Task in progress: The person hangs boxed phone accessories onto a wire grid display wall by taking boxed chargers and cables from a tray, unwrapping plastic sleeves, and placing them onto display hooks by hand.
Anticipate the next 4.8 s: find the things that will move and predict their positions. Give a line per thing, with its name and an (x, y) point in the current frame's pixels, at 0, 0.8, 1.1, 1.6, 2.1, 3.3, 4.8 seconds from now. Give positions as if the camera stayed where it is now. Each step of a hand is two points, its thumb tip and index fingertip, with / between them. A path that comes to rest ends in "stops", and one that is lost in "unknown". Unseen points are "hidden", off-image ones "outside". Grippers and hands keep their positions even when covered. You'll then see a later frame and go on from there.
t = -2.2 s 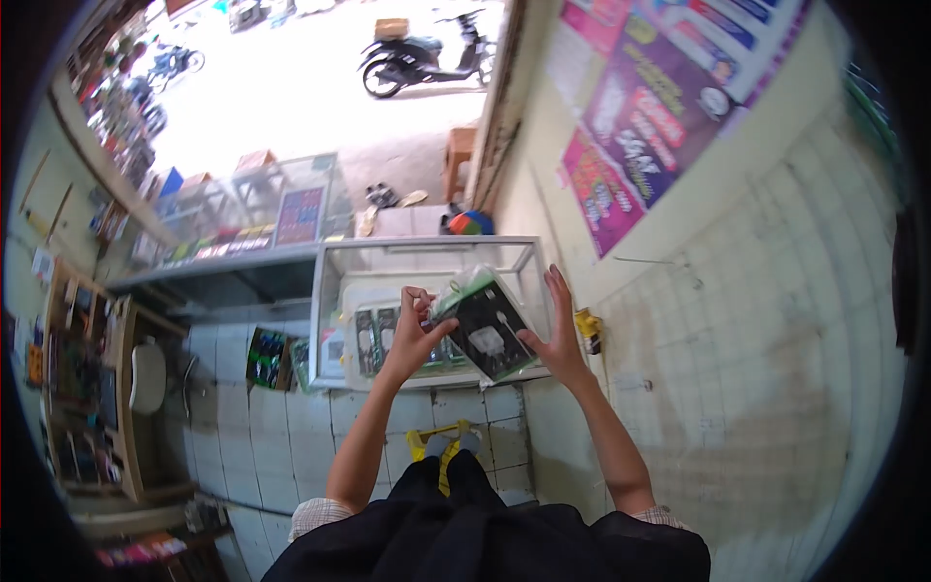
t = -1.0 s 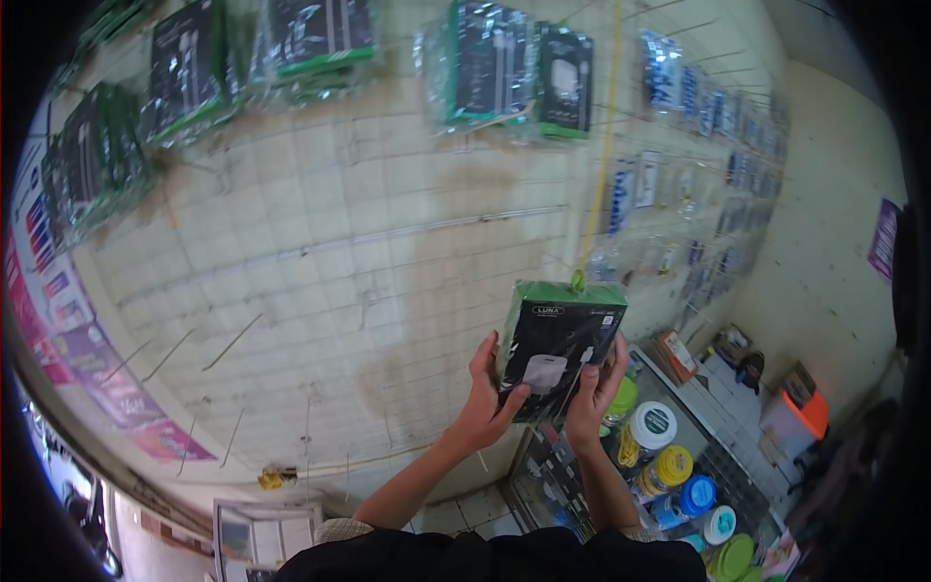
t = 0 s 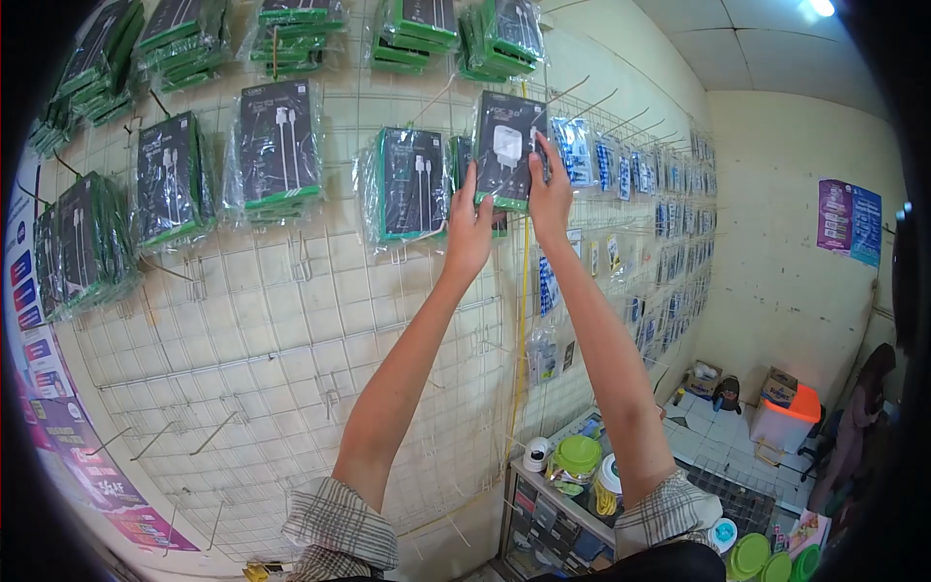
wide black and green charger box: (509, 148) (487, 179) stops
left hand: (490, 197)/(473, 164) (475, 268)/(456, 224) (454, 419)/(452, 381) outside unknown
right hand: (535, 155)/(541, 137) (488, 253)/(494, 206) (500, 386)/(487, 373) outside outside unknown

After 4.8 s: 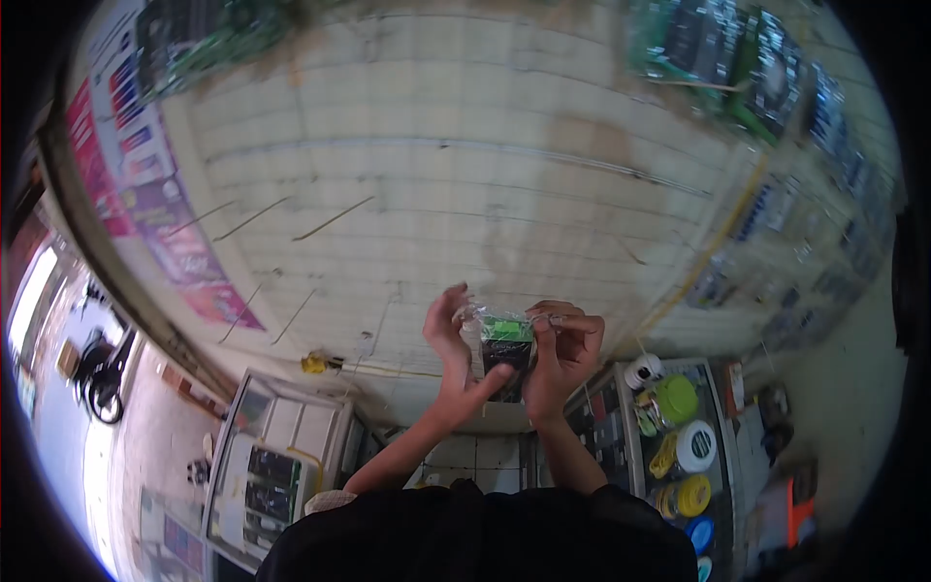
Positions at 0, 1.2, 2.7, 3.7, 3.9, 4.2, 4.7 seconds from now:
slim black and green charger box: (505, 354) (787, 210) (776, 200) (734, 182) (733, 179) (735, 189) (735, 189)
left hand: (514, 363)/(444, 296) (805, 132)/(791, 125) (808, 133)/(797, 130) (727, 182)/(750, 146) (720, 189)/(743, 150) (737, 243)/(749, 188) (319, 462)/(321, 453)
right hand: (536, 319)/(557, 320) (819, 149)/(830, 157) (813, 143)/(821, 147) (741, 166)/(758, 142) (735, 172)/(756, 147) (766, 229)/(780, 212) (472, 483)/(462, 481)

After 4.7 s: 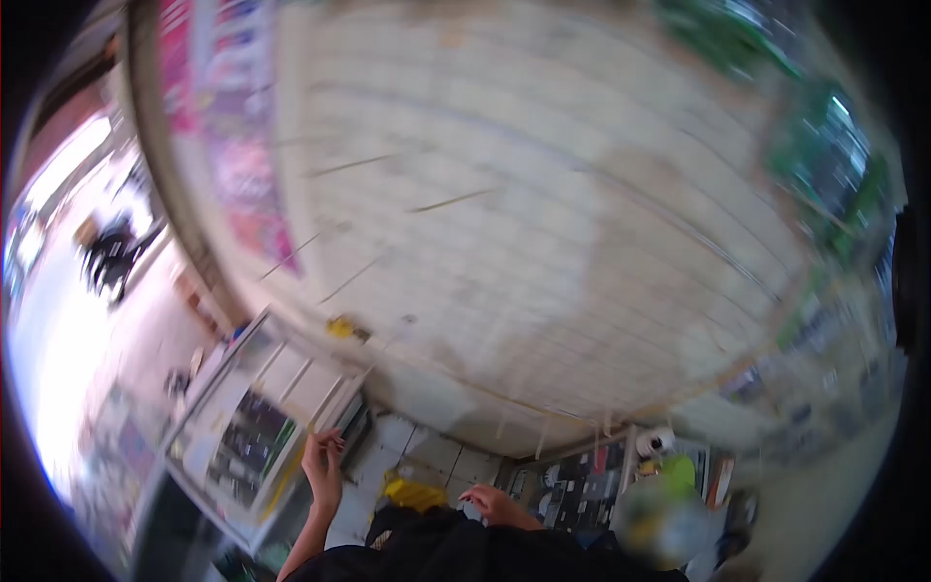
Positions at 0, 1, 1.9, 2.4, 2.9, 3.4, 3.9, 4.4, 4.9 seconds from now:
slim black and green charger box: hidden (221, 483) (237, 410) (431, 376) (646, 415) (751, 435) (825, 389) (840, 340) (827, 333)
left hand: (331, 441)/(336, 432) (238, 493)/(223, 492) (175, 411)/(152, 383) (429, 390)/(416, 349) (638, 431)/(655, 394) (760, 417)/(762, 406) (863, 339)/(857, 336) (872, 275)/(866, 276) (860, 278)/(850, 264)
right hand: (471, 500)/(462, 496) (242, 485)/(234, 477) (252, 423)/(242, 396) (442, 400)/(471, 357) (676, 422)/(679, 411) (776, 430)/(776, 429) (869, 350)/(867, 352) (879, 290)/(874, 292) (860, 277)/(855, 281)

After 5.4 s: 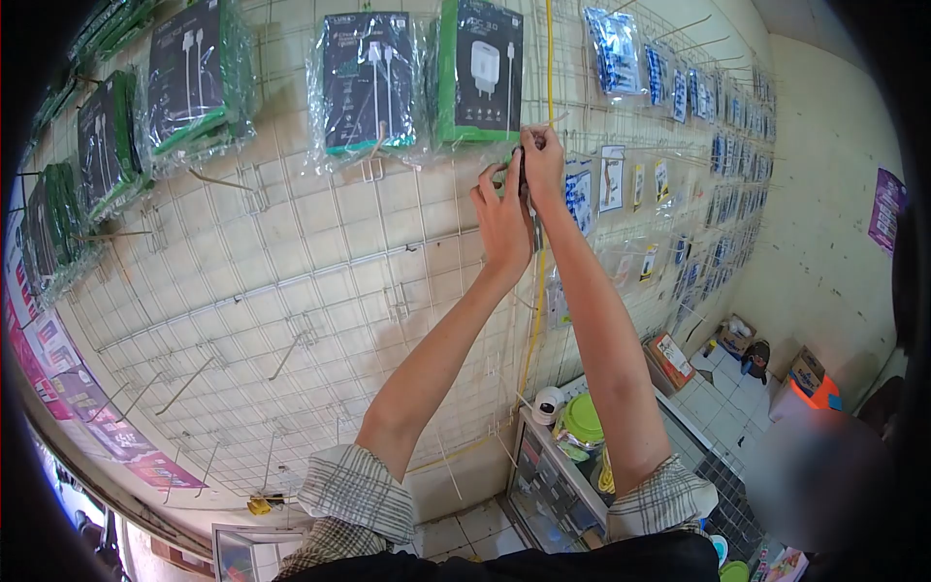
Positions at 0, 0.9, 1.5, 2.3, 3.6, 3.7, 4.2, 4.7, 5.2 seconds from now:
slim black and green charger box: (529, 201) hidden hidden hidden hidden (530, 220) stops
slim black and green charger box: hidden hidden outside outside (226, 507) (241, 500) (304, 453) (466, 416) (581, 241)
left hand: (516, 198)/(519, 154) outside outside outside (214, 479)/(208, 470) (233, 469)/(227, 459) (302, 419)/(297, 403) (472, 329)/(462, 311) (545, 151)/(545, 139)
right hand: (521, 126)/(525, 134) (429, 578)/(426, 577) outside outside (253, 493)/(256, 440) (268, 475)/(275, 422) (348, 415)/(343, 405) (523, 315)/(521, 299) (591, 143)/(586, 138)

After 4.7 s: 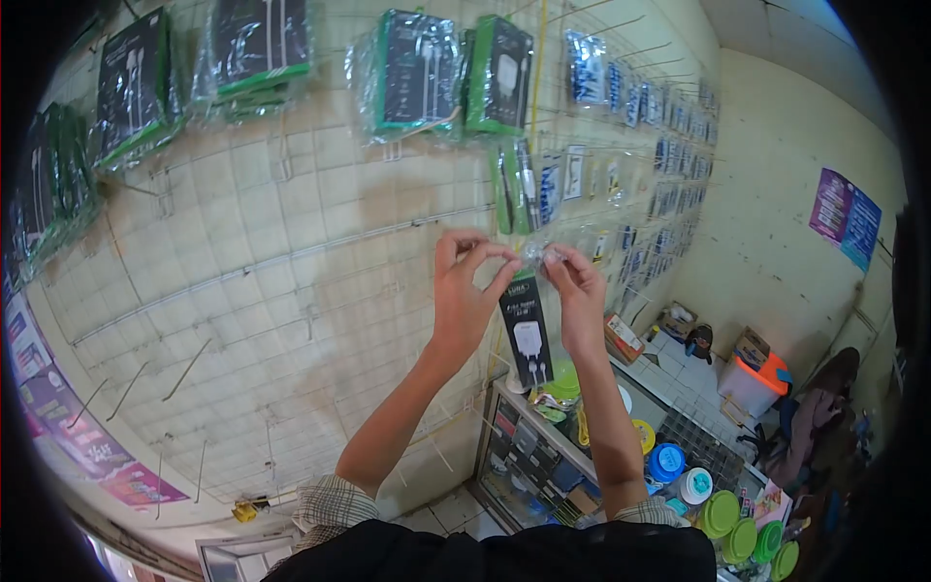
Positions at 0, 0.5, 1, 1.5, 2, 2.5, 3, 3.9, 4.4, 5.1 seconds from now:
slim black and green charger box: (525, 329) (578, 207) (571, 180) (562, 183) (561, 178) (551, 184) (561, 184) (525, 192) (523, 194) hidden
left hand: (512, 268)/(506, 254) (556, 144)/(557, 136) (552, 120)/(558, 113) (561, 123)/(563, 114) (557, 129)/(561, 115) (560, 115)/(554, 108) (560, 109)/(552, 106) (525, 132)/(525, 125) (517, 151)/(524, 128) outside/(258, 580)
right hand: (547, 258)/(542, 248) (581, 141)/(576, 138) (576, 114)/(570, 117) (568, 117)/(564, 122) (564, 114)/(561, 120) (564, 123)/(555, 125) (568, 110)/(564, 114) (525, 127)/(527, 131) (531, 133)/(533, 130) (401, 562)/(396, 568)

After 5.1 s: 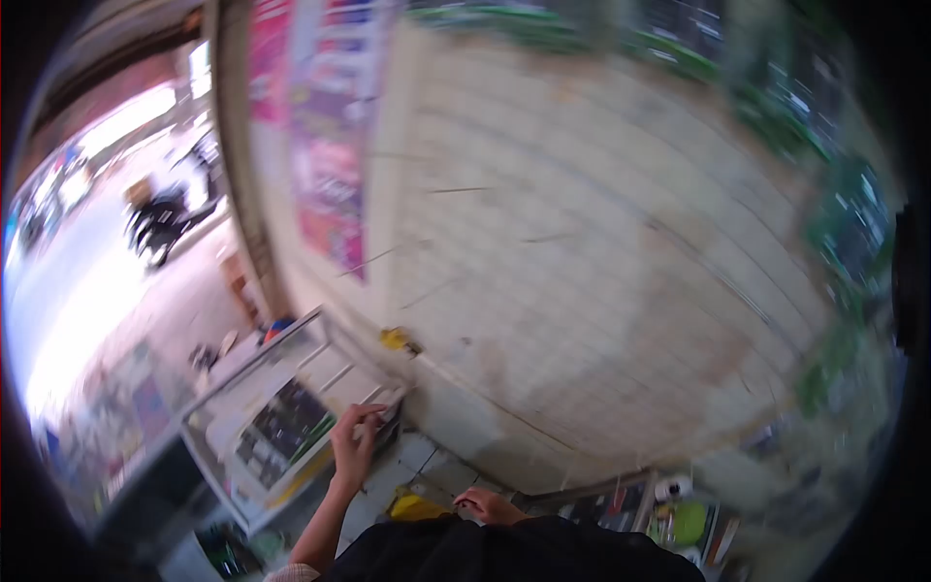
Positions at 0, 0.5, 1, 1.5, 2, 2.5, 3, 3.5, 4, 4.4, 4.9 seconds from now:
slim black and green charger box: hidden (255, 451) (257, 447) (256, 447) (286, 406) (464, 355) (629, 403) (823, 400) (828, 346) (829, 348) (820, 344)
left hand: (373, 416)/(381, 409) (288, 545)/(287, 539) (259, 462)/(250, 458) (261, 454)/(255, 457) (300, 424)/(282, 408) (443, 369)/(420, 315) (622, 389)/(624, 381) (861, 346)/(858, 339) (867, 282)/(864, 277) (871, 289)/(866, 284) (858, 271)/(848, 263)
right hand: (466, 503)/(456, 502) (395, 473)/(392, 474) (267, 462)/(255, 449) (265, 456)/(259, 437) (281, 398)/(275, 358) (455, 363)/(467, 334) (625, 413)/(654, 387) (863, 364)/(863, 358) (872, 302)/(869, 300) (875, 306)/(870, 305) (866, 289)/(858, 294)

